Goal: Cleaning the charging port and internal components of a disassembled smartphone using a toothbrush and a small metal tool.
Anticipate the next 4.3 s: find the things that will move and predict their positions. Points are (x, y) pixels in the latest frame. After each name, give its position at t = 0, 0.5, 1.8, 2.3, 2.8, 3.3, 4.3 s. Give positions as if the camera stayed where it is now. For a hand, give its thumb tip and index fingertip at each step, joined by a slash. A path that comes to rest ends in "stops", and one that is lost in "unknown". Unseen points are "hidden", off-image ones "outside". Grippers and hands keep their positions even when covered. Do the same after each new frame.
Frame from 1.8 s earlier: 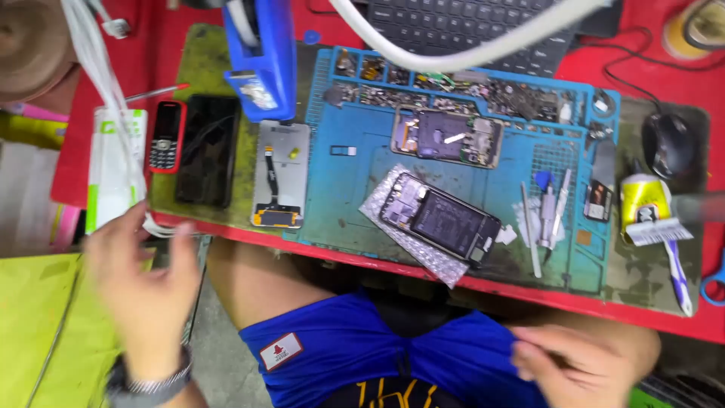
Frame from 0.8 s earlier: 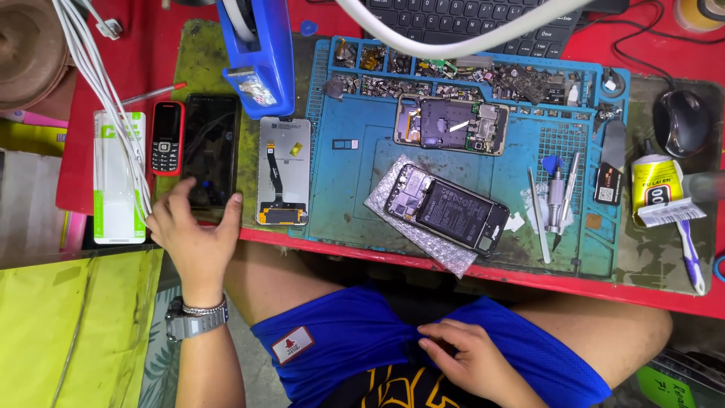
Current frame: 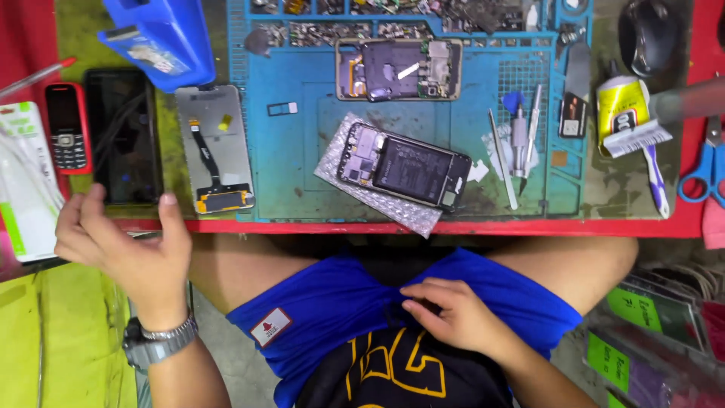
silver metal craft knife: (531, 138) (531, 138) (533, 125) (594, 195) (439, 229) (432, 222) (439, 207)
left hand: (165, 195)/(100, 186) (359, 201)/(353, 177) (362, 192)/(365, 181) (372, 198)/(365, 178) (381, 197)/(365, 177) (382, 192)/(364, 175) (383, 189)/(366, 174)
right hand: (406, 306)/(401, 294) (434, 259)/(432, 241) (529, 142)/(536, 143) (541, 184)/(553, 183) (416, 219)/(419, 227) (413, 217)/(413, 221) (414, 198)/(415, 198)

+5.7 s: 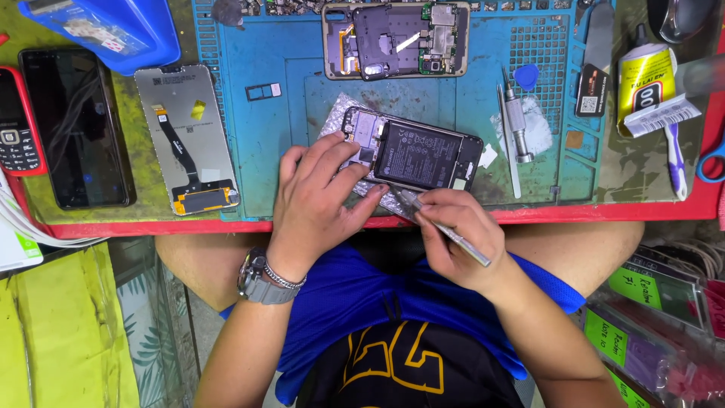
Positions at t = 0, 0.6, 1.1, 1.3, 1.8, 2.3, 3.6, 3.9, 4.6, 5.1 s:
silver metal craft knife: (442, 227) (445, 212) (442, 209) (442, 202) (442, 207) (441, 208) (445, 210) (440, 211) (447, 194) (439, 205)
right hand: (414, 214)/(418, 208) (416, 202)/(426, 196) (409, 202)/(419, 198) (413, 201)/(423, 193) (410, 201)/(421, 195) (411, 200)/(422, 198) (414, 201)/(427, 199) (409, 204)/(420, 201) (415, 192)/(425, 189) (407, 196)/(418, 193)

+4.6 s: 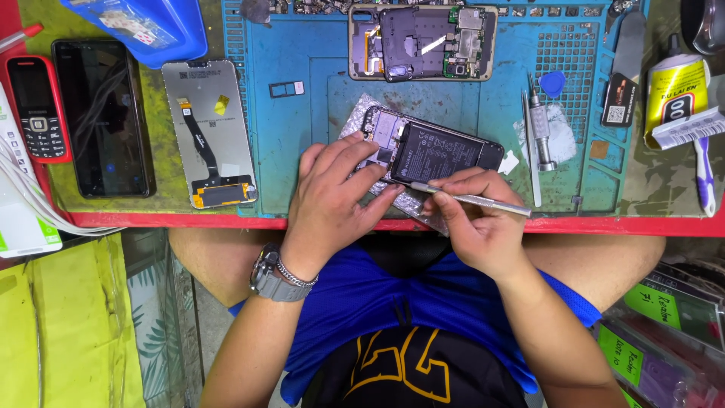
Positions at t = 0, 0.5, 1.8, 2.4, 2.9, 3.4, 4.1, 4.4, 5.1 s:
silver metal craft knife: (468, 198) (459, 210) (460, 205) (456, 205) (454, 202) (451, 201) (452, 199) (461, 203) (467, 149)
left hand: (398, 186)/(384, 174) (399, 186)/(385, 174) (401, 187)/(384, 174) (400, 188)/(384, 169) (401, 188)/(384, 169) (402, 187)/(384, 168) (382, 180)/(388, 176) stops
right hand: (435, 195)/(445, 192) (427, 199)/(439, 196) (429, 196)/(438, 195) (421, 197)/(432, 194) (418, 198)/(431, 194) (417, 195)/(427, 191) (423, 193)/(432, 190) (433, 194)/(444, 193) (439, 159)/(459, 140)

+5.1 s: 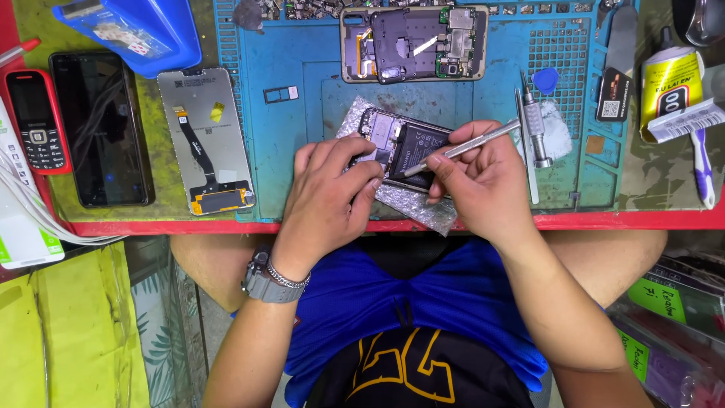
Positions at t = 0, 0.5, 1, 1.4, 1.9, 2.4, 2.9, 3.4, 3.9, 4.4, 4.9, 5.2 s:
silver metal craft knife: (462, 148) (513, 145) (489, 232) (496, 244) (498, 239) (504, 225) (495, 212) (556, 131) (570, 134) stops
white and purple toothbrush: (701, 161) (701, 161) (701, 161) (701, 161) (701, 161) (701, 161) (701, 161) (701, 161) (707, 160) (724, 117) (588, 175) (483, 216)
small orange flex cable: hidden hidden (420, 230) (422, 232) (428, 231) (435, 231) (438, 230) (418, 219) (365, 195) (385, 183) (413, 163) (414, 162)
left hand: (376, 179)/(380, 177) (369, 183)/(370, 182) (403, 227)/(409, 228) (398, 222)/(412, 229) (414, 227)/(417, 225) (420, 227)/(419, 229) (423, 228)/(421, 231) (404, 217)/(407, 219) (354, 201)/(359, 203) (378, 188)/(376, 206) (410, 168)/(396, 186) (417, 168)/(398, 178)
right hand: (433, 159)/(453, 139) (498, 147)/(503, 115) (440, 233)/(444, 209) (442, 233)/(444, 231) (442, 237)/(446, 229) (450, 234)/(455, 228) (450, 227)/(453, 229) (566, 162)/(550, 146) (687, 157)/(697, 133) (723, 159)/outside (594, 205)/(603, 186) (498, 246)/(496, 214)

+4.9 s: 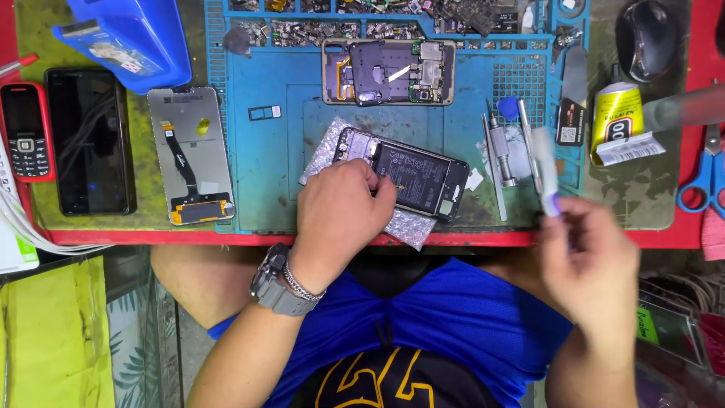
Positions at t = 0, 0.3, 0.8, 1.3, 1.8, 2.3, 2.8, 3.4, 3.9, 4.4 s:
white and purple toothbrush: (551, 193) (454, 228) (428, 224) (425, 227) (434, 226) (428, 222) (430, 224) (425, 225) (438, 240) (431, 233)
left hand: (383, 182)/(370, 199) (388, 181)/(372, 191) (387, 216)/(389, 183) (383, 221)/(387, 184) (380, 224)/(387, 186) (378, 226)/(388, 185) (379, 226)/(387, 185) (378, 229)/(388, 186) (382, 226)/(388, 182) (385, 228)/(389, 184)
right hand: (554, 220)/(562, 203) (466, 257)/(464, 226) (441, 253)/(433, 226) (448, 259)/(436, 228) (452, 259)/(437, 226) (449, 248)/(435, 222) (453, 263)/(436, 227) (454, 251)/(437, 222) (451, 261)/(438, 233) (439, 261)/(436, 233)

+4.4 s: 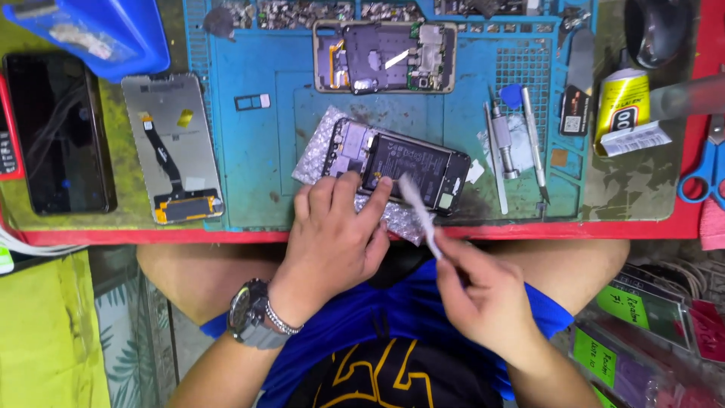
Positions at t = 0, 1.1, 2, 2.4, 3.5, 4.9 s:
white and purple toothbrush: (431, 232) (443, 227) (439, 203) (456, 194) (485, 181) (507, 205)
small orange flex cable: (384, 178) (397, 176) (404, 187) (410, 179) hidden (445, 251)
left hand: (382, 228)/(386, 182) (373, 229)/(394, 183) (386, 241)/(402, 194) (388, 242)/(405, 193) (405, 180)/(405, 182) (444, 259)/(436, 262)
right hand: (439, 260)/(435, 230) (457, 253)/(448, 225) (461, 228)/(442, 205) (473, 219)/(460, 197) (470, 207)/(472, 193) (452, 252)/(451, 246)

